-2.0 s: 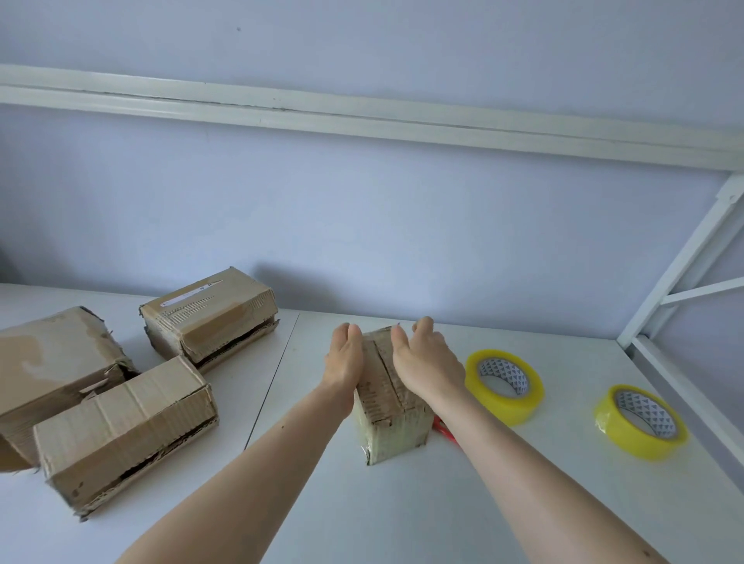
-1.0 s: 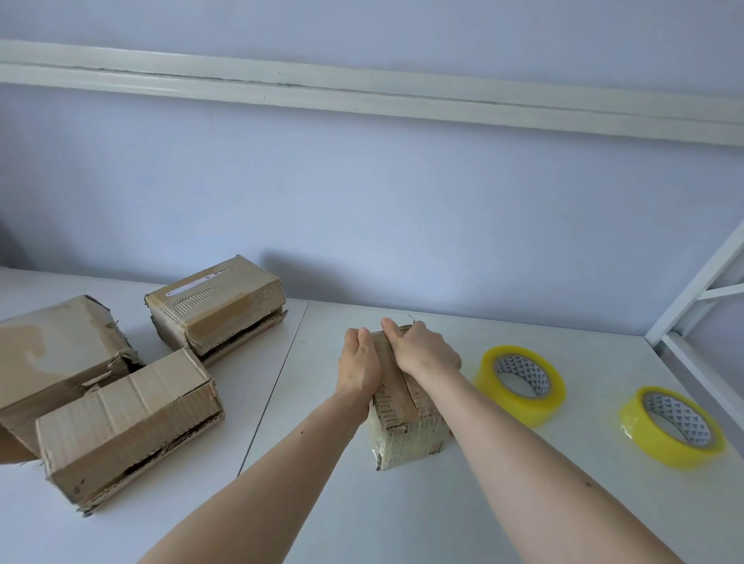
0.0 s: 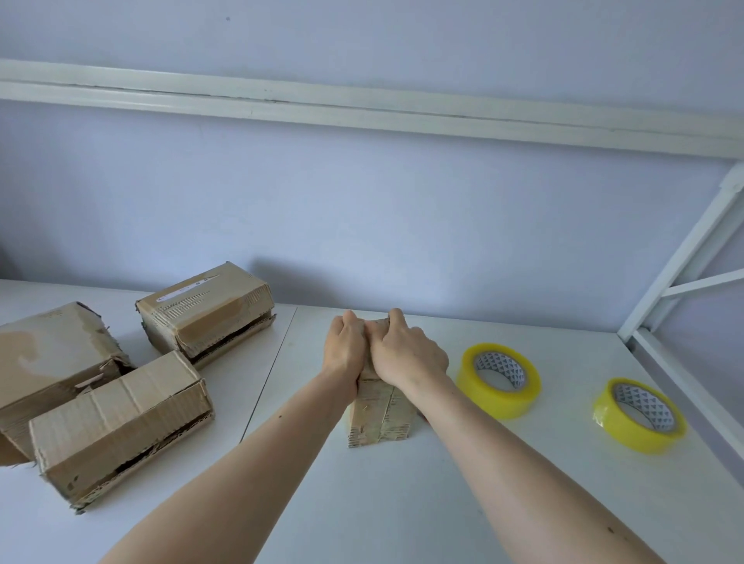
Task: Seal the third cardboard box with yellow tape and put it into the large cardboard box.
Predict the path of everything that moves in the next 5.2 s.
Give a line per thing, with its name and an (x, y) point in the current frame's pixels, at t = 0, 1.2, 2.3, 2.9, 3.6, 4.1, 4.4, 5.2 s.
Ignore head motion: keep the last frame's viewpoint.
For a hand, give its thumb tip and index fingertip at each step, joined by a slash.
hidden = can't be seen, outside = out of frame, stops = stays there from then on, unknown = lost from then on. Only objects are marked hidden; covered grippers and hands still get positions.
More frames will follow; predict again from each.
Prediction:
small taped cardboard box: (381, 395) (380, 379) (6, 449) hidden hidden hidden hidden outside
left hand: (348, 319)/(366, 328) (348, 326)/(361, 329) outside/(38, 383) unknown
right hand: (374, 318)/(392, 329) (388, 313)/(382, 329) outside/(26, 368) unknown

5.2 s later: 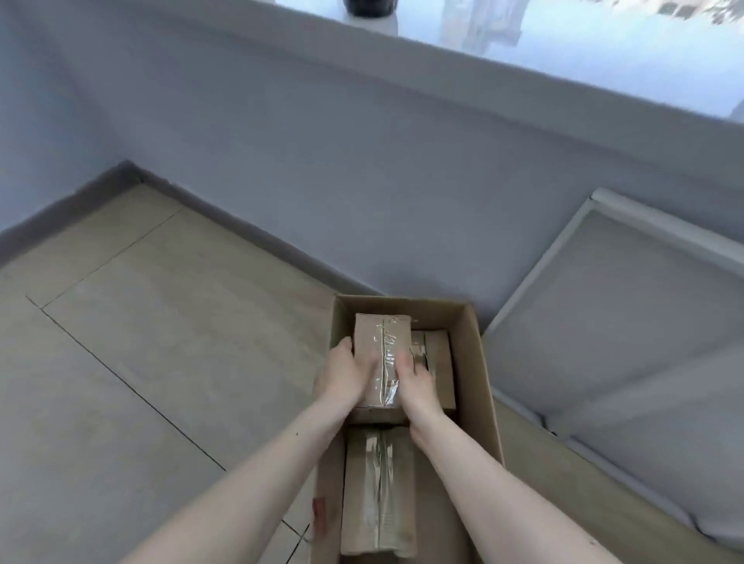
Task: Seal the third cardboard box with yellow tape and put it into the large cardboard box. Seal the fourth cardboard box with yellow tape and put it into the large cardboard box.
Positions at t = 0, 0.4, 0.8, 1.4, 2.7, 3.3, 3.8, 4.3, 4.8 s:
small taped cardboard box: (381, 363) (382, 354) (396, 314) (396, 314) hidden hidden hidden hidden hidden
left hand: (379, 353)/(366, 354) (373, 349)/(357, 330) (371, 350)/(350, 332) unknown
right hand: (397, 347)/(394, 358) (395, 339)/(401, 345) (451, 356)/(439, 371) unknown

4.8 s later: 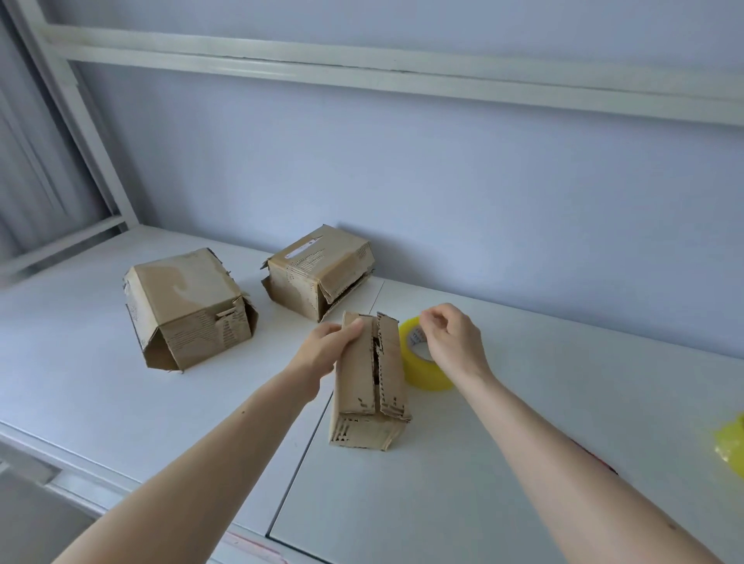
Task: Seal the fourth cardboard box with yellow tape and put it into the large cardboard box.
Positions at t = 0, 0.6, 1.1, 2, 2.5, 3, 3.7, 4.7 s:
yellow tape roll: (423, 352) (434, 349) (434, 349) (425, 346) (440, 334) (412, 297) (404, 314) (405, 314)
left hand: (367, 317)/(355, 331) (359, 325)/(352, 329) (363, 322)/(363, 342) (356, 329)/(326, 326) (350, 327)/(325, 311) (374, 268)/(419, 290) (385, 285)/(412, 297) (393, 285)/(403, 282)
right hand: (426, 314)/(421, 321) (375, 342)/(377, 323) (411, 300)/(388, 309) (425, 336)/(424, 351) (449, 326)/(450, 341) (437, 295)/(420, 314) (404, 311)/(408, 321) (400, 272)/(432, 299)

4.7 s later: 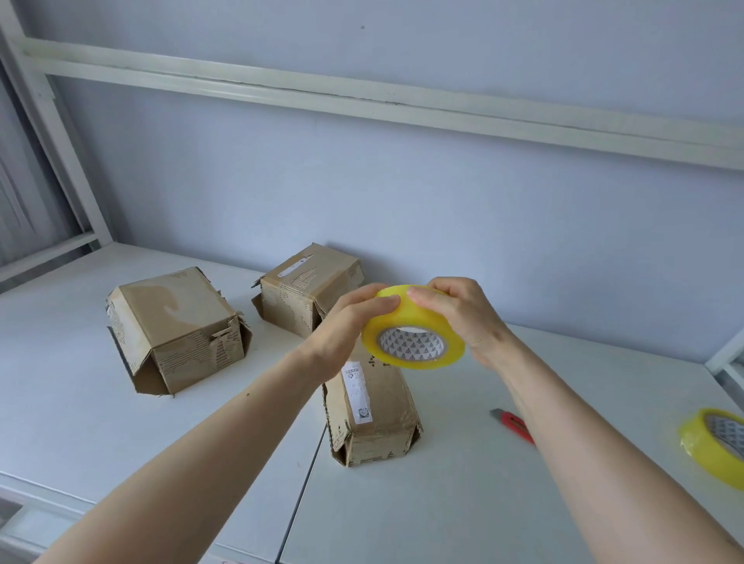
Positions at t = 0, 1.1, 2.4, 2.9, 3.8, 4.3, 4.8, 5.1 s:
yellow tape roll: (413, 329) (394, 301) (426, 279) (411, 302) (408, 324) (406, 318) (429, 409) (419, 478)
left hand: (399, 302)/(405, 299) (400, 297)/(385, 301) (402, 284)/(400, 286) (392, 277)/(398, 284) (424, 308)/(385, 271) (417, 285)/(380, 275) (431, 348)/(410, 342) (434, 392)/(420, 418)
right hand: (407, 290)/(434, 315) (410, 289)/(420, 274) (409, 298)/(430, 249) (410, 279)/(401, 274) (418, 274)/(412, 280) (415, 238)/(413, 252) (378, 260)/(380, 277) (374, 278)/(383, 294)

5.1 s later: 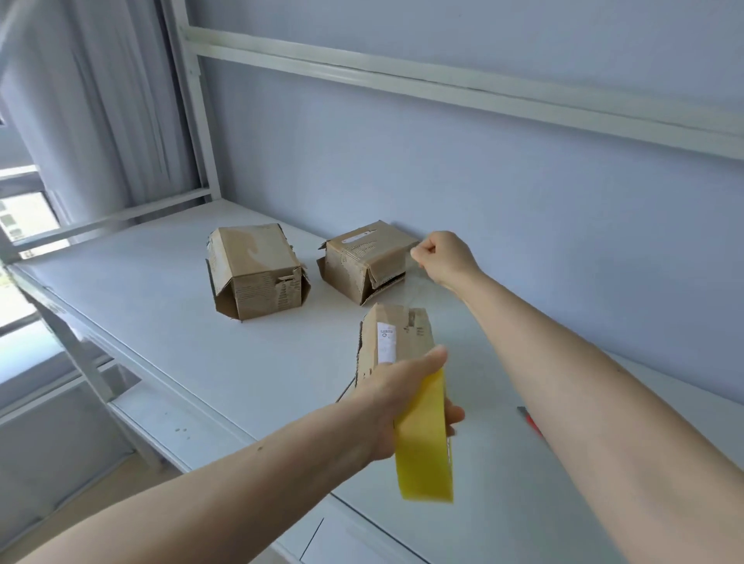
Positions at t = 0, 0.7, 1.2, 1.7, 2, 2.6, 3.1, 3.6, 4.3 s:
oblong cardboard box with white label: (395, 343) (395, 343) (395, 343) (404, 330) (404, 326) (404, 325) (407, 291) (435, 268) (447, 259)
yellow tape roll: (424, 433) (426, 446) (424, 445) (423, 438) (425, 427) (414, 434) (412, 413) (424, 376) (426, 363)
left hand: (451, 355)/(436, 380) (437, 363)/(437, 404) (433, 362)/(437, 406) (437, 384)/(438, 401) (442, 370)/(442, 391) (424, 384)/(433, 399) (417, 362)/(426, 374) (444, 335)/(456, 347) (450, 323)/(453, 337)
right hand: (424, 253)/(430, 269) (407, 293)/(419, 306) (399, 276)/(410, 297) (392, 310)/(391, 297) (390, 305)/(393, 291) (391, 291)/(394, 289) (390, 289)/(389, 296) (409, 273)/(423, 294) (412, 274)/(414, 264)

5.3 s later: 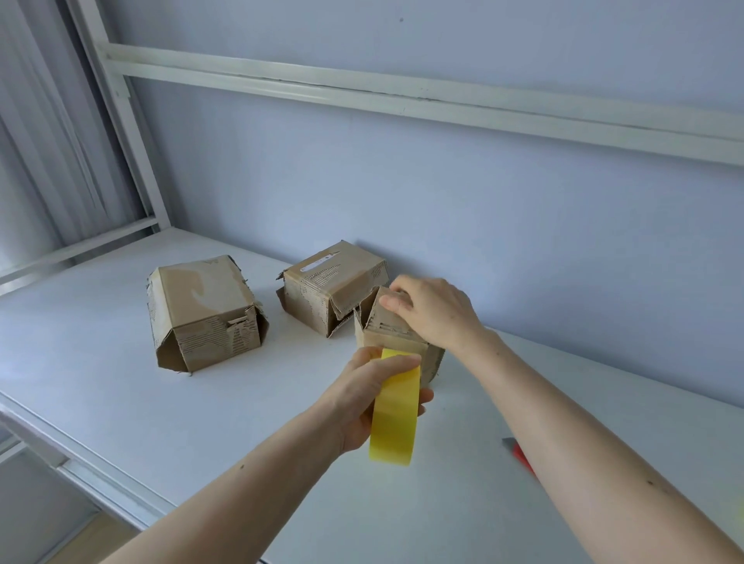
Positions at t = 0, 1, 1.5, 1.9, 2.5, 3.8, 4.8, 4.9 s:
oblong cardboard box with white label: (398, 335) (412, 343) (426, 331) (425, 345) (389, 329) (390, 326) (406, 352) (412, 349)
yellow tape roll: (396, 407) (379, 456) (371, 462) (370, 472) (369, 453) (385, 443) (392, 437) (397, 432)
left hand: (424, 364)/(410, 352) (424, 388)/(407, 396) (415, 394)/(412, 401) (416, 404)/(408, 424) (394, 369)/(407, 409) (404, 363)/(404, 374) (423, 382)/(399, 375) (415, 380)/(405, 379)
right hand: (378, 296)/(393, 289) (385, 290)/(421, 297) (405, 263)/(441, 277) (403, 264)/(439, 286) (459, 223)/(433, 261) (415, 277)/(400, 335) (392, 302)/(412, 330) (397, 297)/(422, 316)

